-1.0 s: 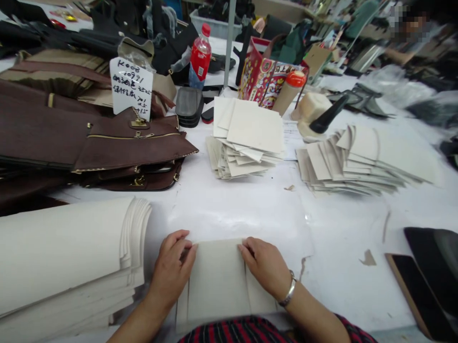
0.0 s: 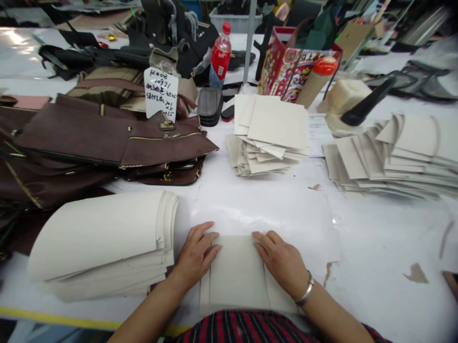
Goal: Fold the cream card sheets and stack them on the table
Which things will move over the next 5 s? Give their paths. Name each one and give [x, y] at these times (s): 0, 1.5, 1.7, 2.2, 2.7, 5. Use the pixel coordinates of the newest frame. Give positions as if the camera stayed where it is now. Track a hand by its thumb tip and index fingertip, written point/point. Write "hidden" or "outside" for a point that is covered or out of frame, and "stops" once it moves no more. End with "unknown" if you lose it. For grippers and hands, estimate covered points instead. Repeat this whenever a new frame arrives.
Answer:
square cream card: [237, 272] [232, 284] [232, 284] [232, 284] [237, 310] hidden
long cream card sheet: [275, 291] [275, 291] [275, 291] [275, 291] [277, 309] outside
long cream card sheet: [97, 233] [97, 233] [97, 233] [97, 233] [97, 233] [112, 221]
left hand: [216, 245]/[219, 236] [201, 276]/[210, 257] [200, 276]/[210, 257] [202, 277]/[210, 260] [203, 277]/[199, 251] [72, 283]/[88, 257]
right hand: [259, 244]/[254, 234] [221, 263]/[215, 244] [251, 275]/[249, 246] [210, 302]/[212, 261] outside unknown

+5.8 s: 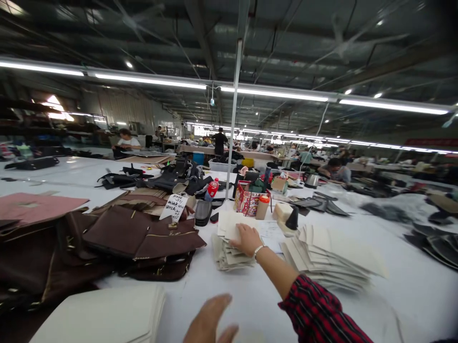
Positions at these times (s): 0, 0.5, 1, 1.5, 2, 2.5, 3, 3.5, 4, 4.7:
square cream card: [236, 224] [240, 226] [260, 245] outside outside outside outside outside outside outside
right hand: [232, 241]/[236, 226] [257, 219]/[254, 224] unknown

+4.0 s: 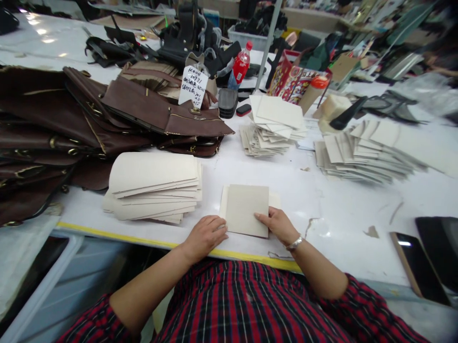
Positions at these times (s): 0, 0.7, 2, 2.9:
left hand: [226, 235]/[229, 231] [228, 233]/[232, 231] [238, 214]/[235, 200] [233, 215]/[236, 201]
right hand: [258, 215]/[255, 212] [265, 218]/[272, 222] [263, 196]/[266, 204] [240, 216]/[240, 192]

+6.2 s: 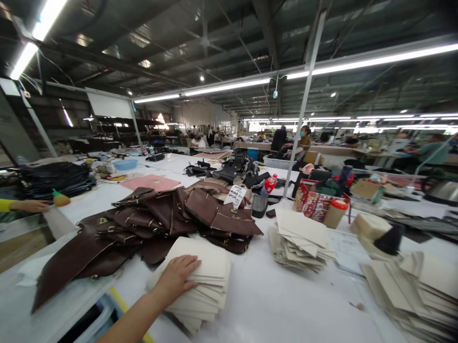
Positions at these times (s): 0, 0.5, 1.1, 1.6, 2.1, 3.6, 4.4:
long cream card sheet: [197, 257] [201, 255] [197, 252] [171, 226] hidden hidden hidden
square cream card: [304, 227] [304, 227] [298, 220] [295, 220] [295, 220] [310, 214] [334, 204]
left hand: [193, 279]/[201, 260] [198, 272]/[202, 262] [193, 263]/[200, 261] [172, 244]/[167, 237] unknown

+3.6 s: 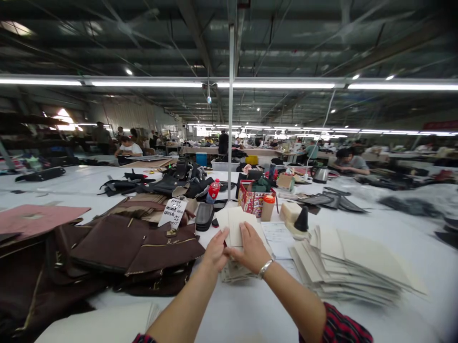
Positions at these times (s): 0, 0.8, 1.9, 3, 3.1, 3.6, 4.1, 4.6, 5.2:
square cream card: [240, 229] [251, 219] [250, 228] outside outside outside stops
square cream card: hidden hidden [227, 242] [226, 307] [225, 310] [229, 320] outside [228, 337] [200, 303]
left hand: [230, 229]/[232, 225] [239, 236]/[242, 226] [240, 289]/[238, 267] [201, 329]/[198, 303] [200, 328]/[197, 304] outside/[204, 317] outside/[234, 328] outside/[229, 325] [187, 287]/[179, 278]
right hand: [230, 249]/[241, 224] [236, 238]/[250, 219] [245, 268]/[248, 248] outside outside outside/[355, 338] outside outside/[259, 336] outside

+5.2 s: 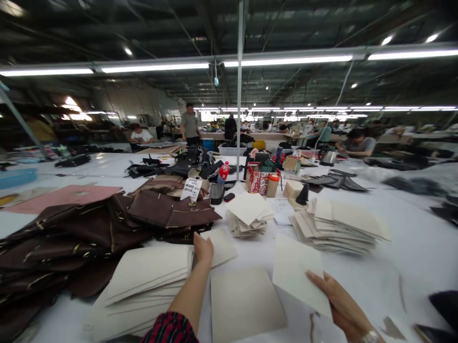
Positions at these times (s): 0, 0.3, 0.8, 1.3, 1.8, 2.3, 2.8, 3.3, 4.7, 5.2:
long cream card sheet: [245, 303] [246, 297] [240, 310] [221, 300] [214, 295] stops
square cream card: [299, 272] [300, 275] [290, 306] [252, 300] [235, 305] stops
left hand: [211, 232]/[204, 228] [254, 304]/[251, 276] [226, 316]/[229, 299] [206, 328]/[212, 316] outside/[210, 338] outside/[209, 340] outside/[210, 338] outside/[211, 338] [220, 338]/[214, 339] [225, 339]/[219, 336]
right hand: [308, 272]/[298, 265] [310, 280]/[300, 272] [295, 306]/[289, 294] [260, 310]/[255, 299] [242, 314]/[241, 305] [240, 315]/[240, 304] [240, 315]/[240, 305] [240, 313]/[241, 303] [251, 315]/[259, 317] [251, 315]/[259, 317]

